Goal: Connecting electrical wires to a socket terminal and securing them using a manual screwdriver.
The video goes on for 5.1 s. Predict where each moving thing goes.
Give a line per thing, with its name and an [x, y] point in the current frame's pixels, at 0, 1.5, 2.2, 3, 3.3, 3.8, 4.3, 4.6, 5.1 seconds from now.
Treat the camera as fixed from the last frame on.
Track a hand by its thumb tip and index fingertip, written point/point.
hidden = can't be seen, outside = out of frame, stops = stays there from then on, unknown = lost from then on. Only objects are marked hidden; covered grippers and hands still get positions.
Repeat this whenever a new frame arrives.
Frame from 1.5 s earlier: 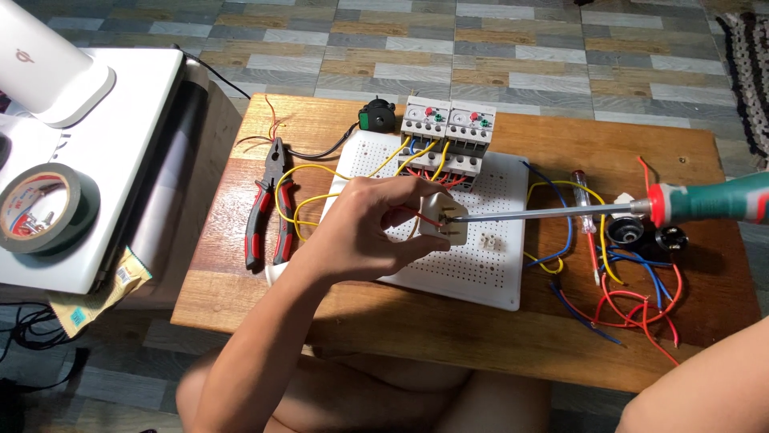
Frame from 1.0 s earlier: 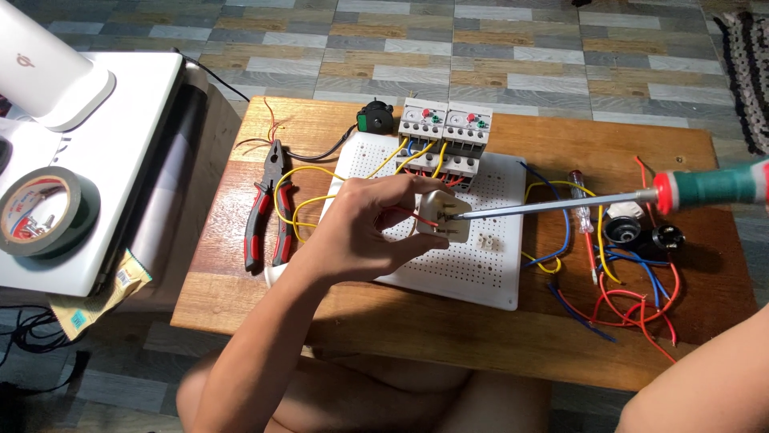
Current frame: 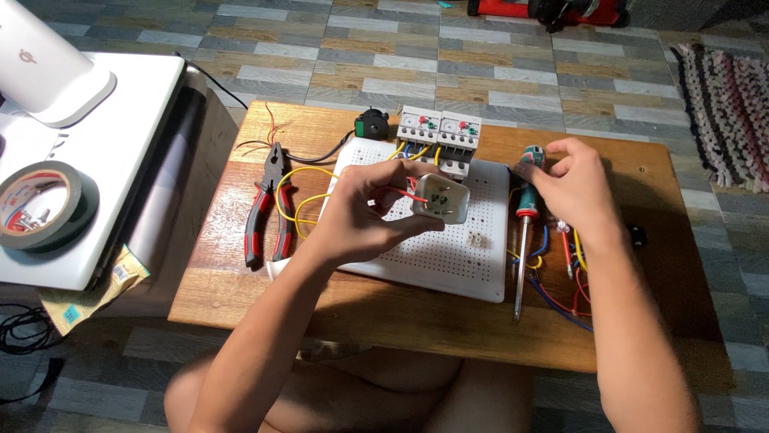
white plastic socket: [441, 198] [461, 190] [458, 195] [455, 198] [454, 201] [457, 204] [459, 205] [462, 210] [455, 221]
short red wire: [402, 192] [434, 186] [437, 189] hidden hidden hidden hidden hidden hidden
left hand: [446, 223]/[398, 214] [420, 179]/[429, 177] [426, 183]/[437, 182] [426, 183]/[434, 191] [426, 185]/[429, 196] [428, 204]/[433, 191] [435, 199]/[432, 193] [435, 207]/[432, 198] [427, 215]/[430, 216]
right hand: [515, 170]/[546, 153] [457, 198]/[468, 172] [455, 204]/[462, 180] [453, 206]/[457, 171] [451, 213]/[453, 175] [456, 232]/[460, 181] [461, 234]/[456, 180] [466, 239]/[461, 186] [469, 247]/[455, 197]

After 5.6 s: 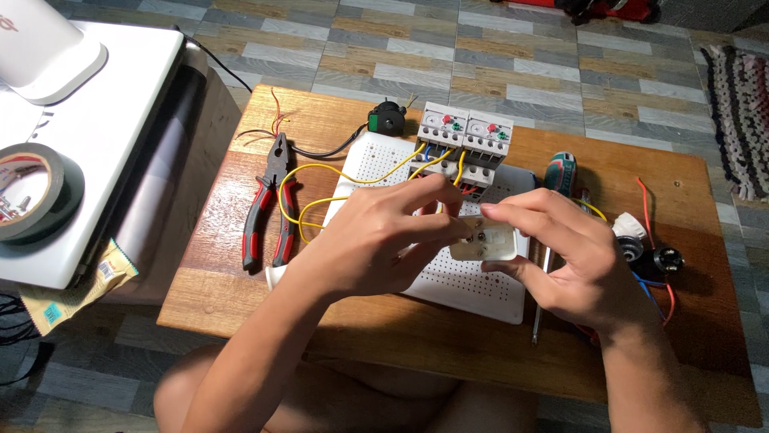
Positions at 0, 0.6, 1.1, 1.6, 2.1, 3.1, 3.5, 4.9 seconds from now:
white plastic socket: [483, 238] [482, 237] [483, 235] [481, 233] [475, 232] [491, 221] [495, 218] [503, 212]
short red wire: hidden hidden hidden hidden hidden [441, 226] [441, 223] [467, 214]
left hand: [442, 238]/[466, 234] [455, 235]/[466, 217] [456, 224]/[459, 213] [450, 224]/[460, 216] [452, 230]/[451, 223] [452, 236]/[450, 225] [451, 231]/[447, 216] [454, 218]/[454, 213]
right hand: [493, 264]/[487, 211] [505, 253]/[488, 211] [494, 261]/[491, 212] [497, 255]/[491, 210] [496, 253]/[484, 213] [487, 251]/[495, 198] [484, 246]/[501, 193] [492, 241]/[517, 188]

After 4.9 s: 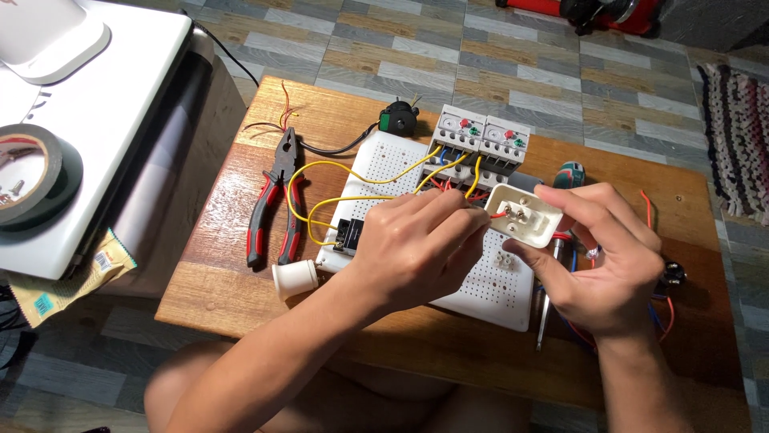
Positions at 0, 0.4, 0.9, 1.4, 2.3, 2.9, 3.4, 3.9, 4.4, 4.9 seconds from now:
white plastic socket: [523, 216] [520, 218] [519, 219] [517, 218] [516, 220] [510, 222] [509, 223] [510, 224] [504, 227] [503, 229]
short red wire: [493, 216] [492, 219] [492, 218] [492, 219] [491, 222] [489, 224] [485, 227] [488, 224] [480, 234] [483, 215]
left hand: [478, 220]/[480, 215] [475, 226]/[470, 228] [473, 224]/[471, 226] [472, 223]/[467, 225] [474, 231]/[461, 236] [470, 234]/[467, 231] [465, 232]/[460, 236] [468, 230]/[461, 234] [460, 232]/[459, 226] [457, 219]/[461, 218]
right hand: [509, 245]/[539, 193] [508, 246]/[539, 196] [506, 247]/[537, 195] [506, 246]/[535, 196] [505, 254]/[532, 199] [501, 250]/[526, 198] [503, 253]/[528, 199] [496, 255]/[527, 201] [497, 254]/[519, 204] [500, 252]/[518, 208]

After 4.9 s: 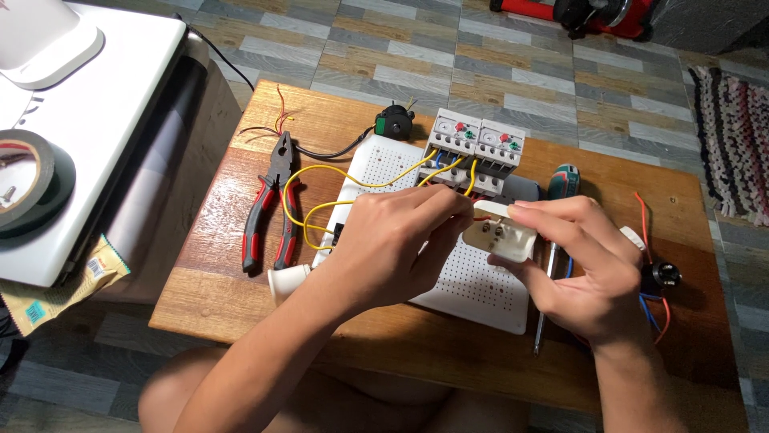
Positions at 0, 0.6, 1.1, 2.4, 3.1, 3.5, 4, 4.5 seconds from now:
white plastic socket: [499, 232] [480, 248] stops
short red wire: [478, 219] [483, 223] [496, 227] [461, 180] [473, 240] [466, 255] [477, 260] [488, 284]
left hand: [452, 222]/[456, 222] [455, 228]/[462, 224] [480, 234]/[486, 228] [448, 180]/[456, 184] [481, 225]/[478, 248] [483, 245]/[491, 244] [486, 245]/[496, 252] [493, 258]/[498, 258]
right hand: [496, 254]/[513, 211] [466, 286]/[475, 229] [513, 231]/[515, 224] [488, 231]/[487, 212] [515, 232]/[507, 233] [507, 234]/[502, 239] [503, 236]/[525, 228] [512, 239]/[538, 232]

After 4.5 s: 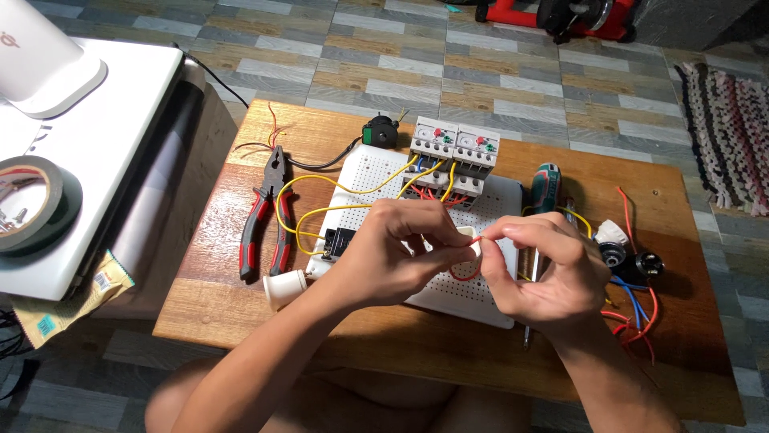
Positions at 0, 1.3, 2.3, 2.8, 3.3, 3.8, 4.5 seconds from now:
white plastic socket: [459, 244] [456, 246] [474, 236] [473, 237] [473, 239] [474, 238] [475, 245]
short red wire: [463, 278] [428, 260] [460, 233] hidden hidden hidden [418, 266]
left hand: [467, 253]/[470, 253] [441, 226]/[451, 239] [440, 235]/[442, 230] [442, 240]/[447, 229] [446, 235]/[444, 235] [448, 234]/[450, 230] [458, 269]/[456, 241]
right hand: [485, 234]/[504, 226] [452, 256]/[459, 228] [478, 264]/[479, 222] [477, 261]/[476, 225] [485, 268]/[477, 221] [496, 266]/[478, 221] [497, 271]/[483, 221]

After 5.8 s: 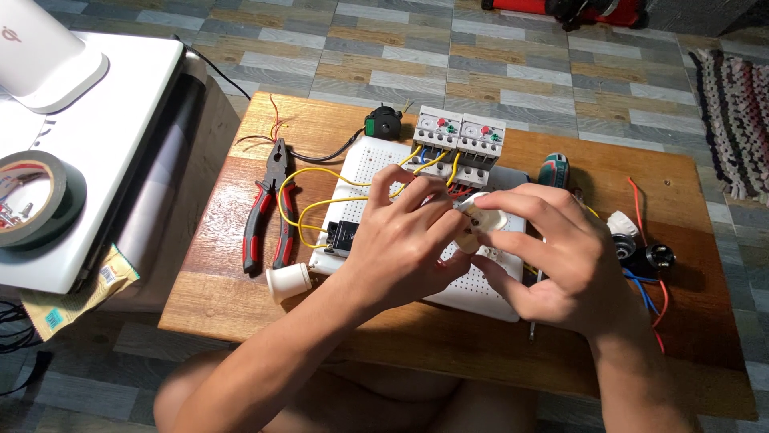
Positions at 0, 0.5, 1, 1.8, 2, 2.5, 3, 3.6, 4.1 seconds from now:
green and red handled screwdriver: [543, 243] [543, 243] [543, 243] [543, 243] [543, 243] [543, 243] [543, 243] [536, 235] [713, 179]
white plastic socket: [477, 223] [483, 223] [481, 216] [481, 214] [481, 213] [482, 214] [486, 209] [499, 200] [478, 218]
short red wire: [441, 262] hidden hidden hidden hidden hidden hidden [444, 204] [432, 243]
left hand: [470, 236]/[457, 227] [475, 240]/[464, 228] [469, 228]/[460, 225] [472, 228]/[462, 221] [472, 230]/[464, 217] [473, 227]/[465, 224] [473, 226]/[465, 217] [481, 223]/[473, 205] [460, 238]/[458, 217]
right hand: [478, 261]/[488, 244] [484, 251]/[481, 236] [487, 248]/[487, 235] [487, 246]/[490, 236] [487, 248]/[484, 235] [486, 250]/[487, 241] [536, 222]/[531, 211] [536, 199]/[558, 154] outside

